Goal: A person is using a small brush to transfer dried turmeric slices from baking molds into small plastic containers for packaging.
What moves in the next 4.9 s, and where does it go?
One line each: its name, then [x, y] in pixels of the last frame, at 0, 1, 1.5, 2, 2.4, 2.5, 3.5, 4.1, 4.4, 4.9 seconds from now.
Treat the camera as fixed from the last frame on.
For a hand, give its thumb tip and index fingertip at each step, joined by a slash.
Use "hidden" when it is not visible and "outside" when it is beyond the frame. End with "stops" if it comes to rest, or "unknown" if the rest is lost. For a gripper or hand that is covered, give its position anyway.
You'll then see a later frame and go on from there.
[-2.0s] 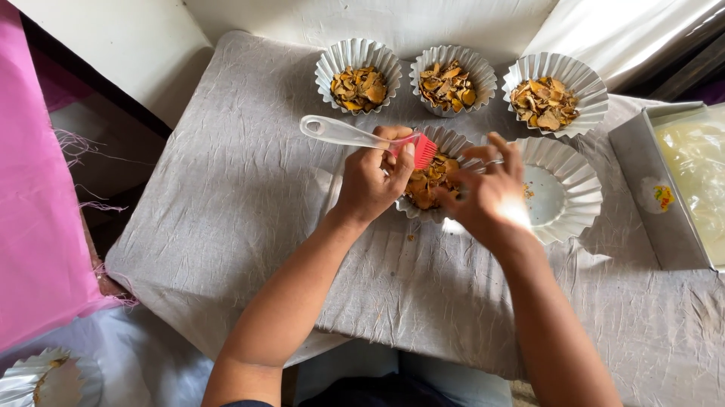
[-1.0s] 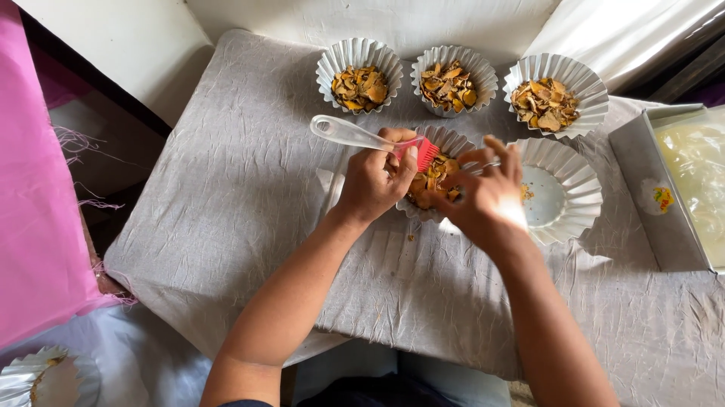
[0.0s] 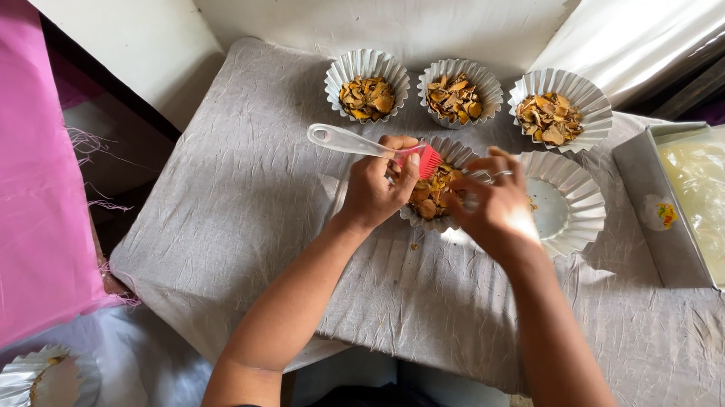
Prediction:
clear-handled brush with red silicone bristles: [375, 149] [381, 148] [371, 142] [400, 164] [374, 151] [374, 149] [394, 158] [379, 148] [392, 163] [365, 144]
left hand: [415, 158]/[416, 148] [417, 165]/[419, 160] [409, 155]/[410, 147] [430, 170]/[434, 161] [412, 155]/[414, 145] [415, 154]/[415, 142] [432, 166]/[434, 156] [420, 156]/[420, 145] [432, 166]/[434, 153] [407, 147]/[407, 135]
right hand: [453, 200]/[456, 194] [496, 198]/[512, 194] [443, 191]/[445, 189] [469, 170]/[476, 168] [475, 184]/[485, 175] [446, 187]/[451, 183] [474, 164]/[479, 166] [452, 190]/[455, 188] [465, 170]/[466, 168] [442, 186]/[444, 177]

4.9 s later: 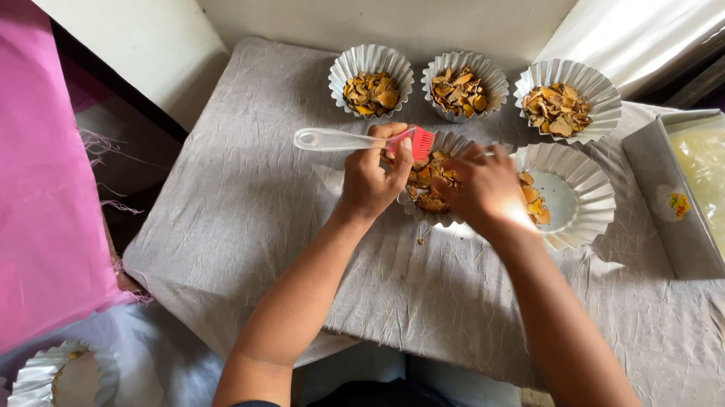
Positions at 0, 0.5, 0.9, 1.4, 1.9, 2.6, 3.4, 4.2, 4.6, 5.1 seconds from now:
clear-handled brush with red silicone bristles: [365, 141] [365, 157] [379, 152] [375, 146] [374, 152] [374, 155] [369, 144] [367, 141] [354, 141] [375, 137]
dried turmeric slice: hidden [455, 163] [519, 173] hidden hidden hidden hidden hidden hidden hidden
left hand: [407, 143]/[406, 131] [416, 153]/[418, 139] [419, 157]/[423, 144] [415, 147]/[416, 136] [416, 155]/[419, 142] [420, 155]/[423, 142] [408, 142]/[409, 128] [407, 145]/[408, 133] [396, 137]/[396, 126] [412, 147]/[413, 138]
right hand: [444, 182]/[446, 173] [456, 170]/[458, 167] [519, 173]/[530, 173] [436, 194]/[445, 191] [520, 182]/[533, 186] [451, 171]/[456, 169] [430, 186]/[437, 176] [523, 184]/[537, 185] [412, 168]/[423, 168] [502, 137]/[501, 151]

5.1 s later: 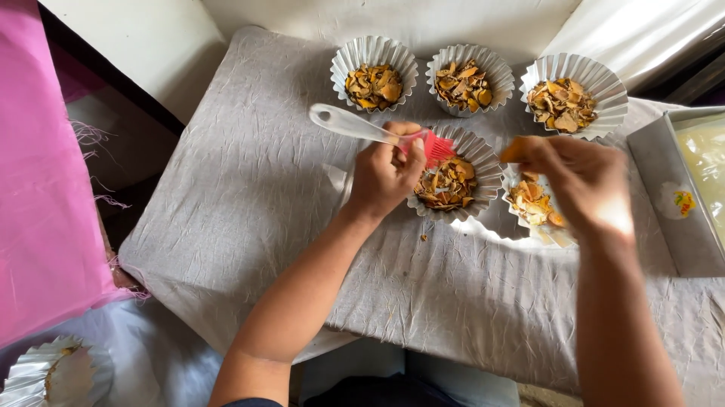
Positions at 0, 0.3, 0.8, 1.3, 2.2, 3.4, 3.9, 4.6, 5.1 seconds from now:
clear-handled brush with red silicone bristles: [381, 135] [372, 136] [369, 149] [378, 144] [407, 161] [396, 150] [375, 132] [387, 119] [394, 130]
left hand: [419, 145]/[420, 137] [415, 143]/[415, 135] [423, 151]/[425, 139] [421, 148]/[422, 136] [439, 165]/[444, 154] [434, 151]/[434, 138] [413, 141]/[414, 131] [412, 151]/[415, 148] [425, 156]/[428, 155]
right hand: [514, 137]/[511, 151] [498, 169]/[497, 164] [453, 171]/[455, 168] [544, 182]/[542, 178] [464, 167]/[471, 134] [477, 155]/[476, 154] [477, 167]/[479, 153] [448, 195]/[453, 188] [483, 183]/[485, 181]

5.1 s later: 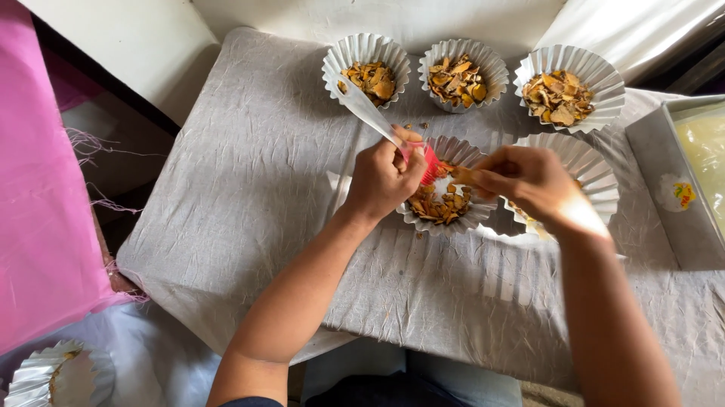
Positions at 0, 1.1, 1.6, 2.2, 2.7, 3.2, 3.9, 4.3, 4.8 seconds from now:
clear-handled brush with red silicone bristles: [385, 128] [369, 127] [370, 125] [376, 128] [380, 140] [367, 129] [387, 142] [373, 134] [368, 135]
right hand: [476, 179]/[479, 177] [439, 194]/[445, 190] [489, 179]/[498, 175] [445, 212]/[436, 199] [461, 171]/[459, 163] [495, 181]/[491, 168] [470, 161]/[468, 153] [525, 183]/[526, 168] [448, 192]/[445, 186]

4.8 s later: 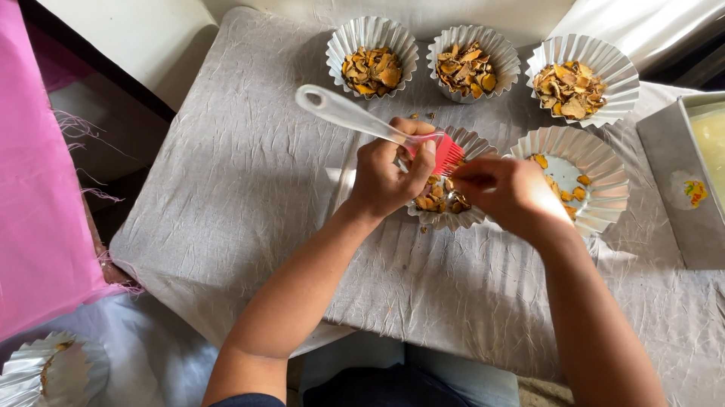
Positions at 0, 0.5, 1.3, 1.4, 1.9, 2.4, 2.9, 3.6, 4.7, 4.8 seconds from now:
clear-handled brush with red silicone bristles: [379, 127] [369, 119] [363, 125] [359, 131] [390, 118] [385, 114] [390, 110] [370, 112] [391, 133] [395, 135]
dried turmeric slice: hidden hidden [444, 168] [454, 169] [472, 142] hidden hidden hidden hidden hidden
left hand: [429, 148]/[432, 140] [421, 136]/[422, 128] [417, 134]/[419, 125] [419, 137]/[420, 126] [429, 147]/[432, 144] [424, 141]/[424, 141] [425, 145]/[426, 141] [418, 135]/[417, 132] [436, 148]/[437, 140] [437, 149]/[438, 143]
right hand: [459, 187]/[455, 181] [541, 189]/[557, 176] [451, 179]/[449, 171] [456, 171]/[457, 165] [474, 151]/[473, 147] [535, 187]/[541, 163] [449, 211]/[451, 200] [531, 183]/[532, 164] [477, 164]/[476, 156] [483, 164]/[482, 156]

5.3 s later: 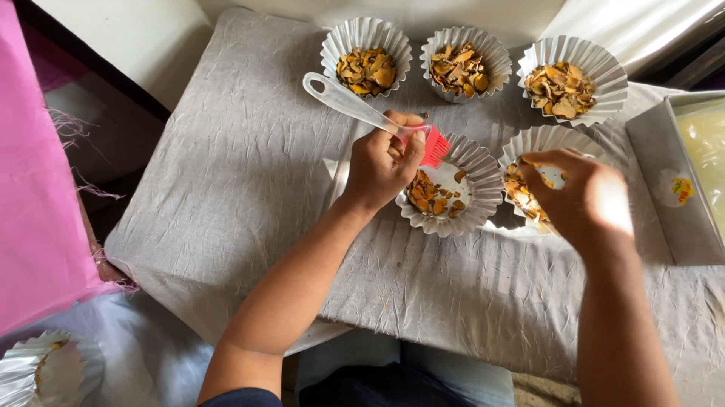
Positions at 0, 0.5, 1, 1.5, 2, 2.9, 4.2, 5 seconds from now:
clear-handled brush with red silicone bristles: [376, 118] [377, 118] [379, 123] [431, 148] [369, 118] [375, 120] [360, 115] [380, 132]
left hand: [420, 137]/[420, 133] [417, 133]/[416, 124] [421, 142]/[422, 137] [450, 179]/[458, 180] [416, 126]/[416, 115] [417, 136]/[421, 131] [405, 119]/[405, 115] [425, 144]/[428, 142]
right hand: [520, 175]/[521, 164] [426, 190]/[423, 178] [466, 172]/[464, 158] [527, 187]/[530, 152] [444, 199]/[450, 170] [473, 155]/[468, 145] [415, 201]/[423, 171] [463, 170]/[464, 163]

